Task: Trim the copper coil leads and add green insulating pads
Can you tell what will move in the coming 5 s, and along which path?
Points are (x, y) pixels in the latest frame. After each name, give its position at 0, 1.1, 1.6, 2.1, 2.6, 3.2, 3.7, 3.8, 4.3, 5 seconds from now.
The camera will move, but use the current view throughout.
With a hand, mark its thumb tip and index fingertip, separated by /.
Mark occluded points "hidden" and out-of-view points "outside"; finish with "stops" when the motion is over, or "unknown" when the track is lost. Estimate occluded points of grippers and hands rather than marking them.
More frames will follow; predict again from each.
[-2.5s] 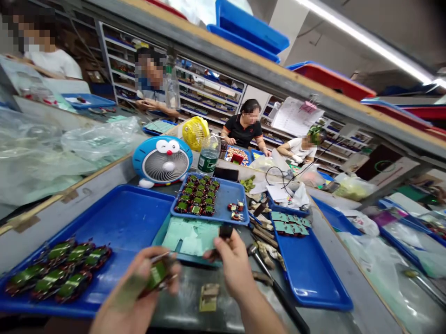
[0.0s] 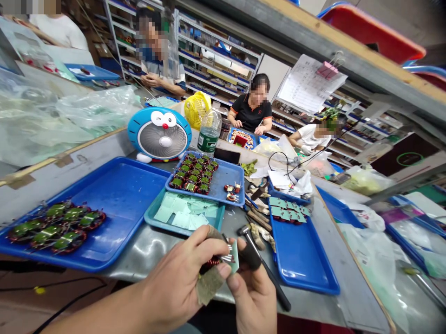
copper wire coil: (215, 259) (209, 265) (211, 261) (211, 270) (213, 275) (221, 263) (218, 267) (221, 267) (224, 273) (213, 286)
green insulating pad: (234, 255) (231, 268) (231, 264) (233, 265) (232, 272) (231, 265) (232, 264) (234, 265) (236, 275) (224, 285)
left hand: (225, 267)/(232, 257) (228, 296)/(230, 279) (229, 288)/(235, 265) (232, 279)/(231, 263) (222, 289)/(235, 266) (221, 269)/(235, 257) (235, 246)/(224, 265) (238, 250)/(225, 268) (233, 267)/(228, 280) (224, 265)/(218, 280)
right hand: (231, 277)/(240, 245) (223, 291)/(230, 254) (224, 281)/(231, 252) (229, 285)/(238, 253) (232, 294)/(232, 254) (230, 286)/(235, 246) (229, 285)/(228, 251) (230, 288)/(229, 254) (232, 302)/(230, 264) (218, 314)/(216, 277)

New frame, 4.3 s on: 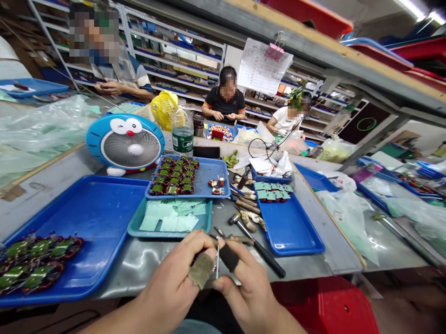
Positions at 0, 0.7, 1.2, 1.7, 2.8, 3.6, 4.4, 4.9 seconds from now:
copper wire coil: (206, 263) (197, 276) (178, 271) (178, 253) (224, 254) (227, 244) (224, 253) (224, 253)
green insulating pad: (217, 261) (208, 273) (191, 272) (195, 256) (234, 255) (240, 252) (237, 264) (235, 260)
left hand: (214, 254)/(212, 267) (205, 254)/(203, 270) (184, 254)/(185, 264) (187, 260)/(193, 243) (228, 267)/(236, 258) (232, 242)/(237, 241) (239, 246)/(235, 257) (232, 244)/(235, 250)
right hand: (217, 285)/(210, 253) (205, 299)/(199, 268) (181, 296)/(183, 260) (198, 252)/(193, 248) (229, 274)/(228, 242) (234, 268)/(239, 237) (233, 279)/(240, 244) (233, 274)/(232, 243)

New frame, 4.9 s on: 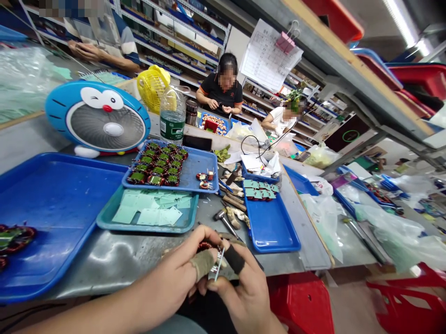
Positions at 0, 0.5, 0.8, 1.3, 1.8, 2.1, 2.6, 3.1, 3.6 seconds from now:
copper wire coil: (207, 254) (206, 253) (205, 251) (210, 242) (203, 242) (195, 245) (202, 242) (196, 252) (203, 229)
green insulating pad: (220, 264) (217, 262) (219, 255) (225, 243) (214, 237) (210, 249) (216, 241) (210, 250) (218, 230)
left hand: (218, 246)/(219, 251) (219, 251)/(217, 252) (218, 247)/(218, 242) (218, 242)/(217, 232) (205, 224)/(217, 231) (200, 213)/(212, 246) (207, 228)/(210, 243) (205, 234)/(211, 241) (208, 228)/(213, 223)
right hand: (216, 279)/(217, 245) (211, 274)/(212, 249) (212, 270)/(217, 238) (220, 261)/(222, 232) (213, 264)/(227, 225) (207, 275)/(216, 228) (205, 265)/(211, 229) (200, 275)/(207, 234) (220, 249)/(224, 214)

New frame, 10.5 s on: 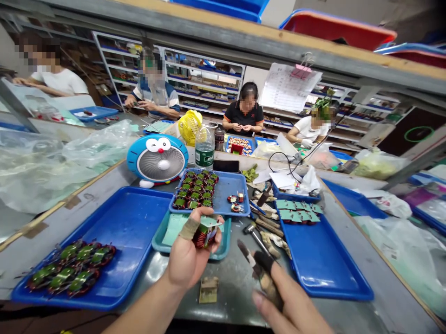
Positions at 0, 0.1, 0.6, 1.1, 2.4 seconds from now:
copper wire coil: (205, 235) (208, 235) (206, 242) (203, 245) (200, 235)
green insulating pad: (209, 223) (212, 222) (210, 229) (208, 233) (207, 223)
pliers with taped handles: (259, 273) (257, 258) (245, 253) (244, 254) (244, 274)
left hand: (201, 210)/(212, 212) (202, 212)/(213, 213) (203, 225)/(211, 217) (202, 224)/(210, 219) (201, 209)/(210, 216)
right hand: (256, 294)/(253, 279) (256, 281)/(257, 280) (249, 273)/(250, 275) (248, 274)/(250, 275) (266, 269)/(266, 268)

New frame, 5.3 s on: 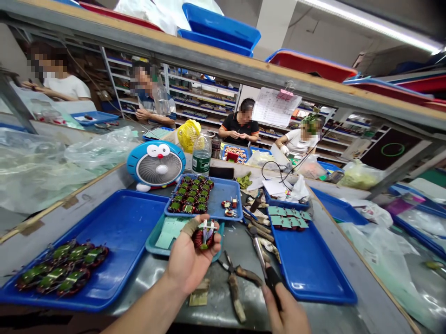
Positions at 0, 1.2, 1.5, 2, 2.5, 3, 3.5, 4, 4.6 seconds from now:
copper wire coil: (204, 237) (211, 251) (210, 253) (208, 254) (212, 249) (205, 243) (201, 234) (208, 264) (208, 272)
green insulating pad: (207, 226) (216, 237) (214, 239) (213, 239) (217, 237) (207, 232) (203, 224) (214, 264) (216, 272)
pliers with taped handles: (235, 277) (235, 277) (235, 277) (235, 277) (235, 277) (234, 273) (236, 274) (264, 312) (261, 311)
left hand: (204, 219)/(207, 217) (213, 223)/(214, 224) (214, 227)/(213, 224) (213, 227)/(213, 224) (214, 230)/(215, 224) (208, 228)/(212, 224) (186, 214)/(209, 217) (226, 283)/(228, 257) (224, 297)/(226, 262)
right hand: (262, 286)/(262, 288) (222, 243)/(218, 238) (217, 246)/(219, 242) (214, 248)/(215, 242) (215, 256)/(220, 240) (231, 281)/(233, 264) (238, 284)/(235, 277) (259, 333)/(252, 305) (249, 325)/(242, 301)

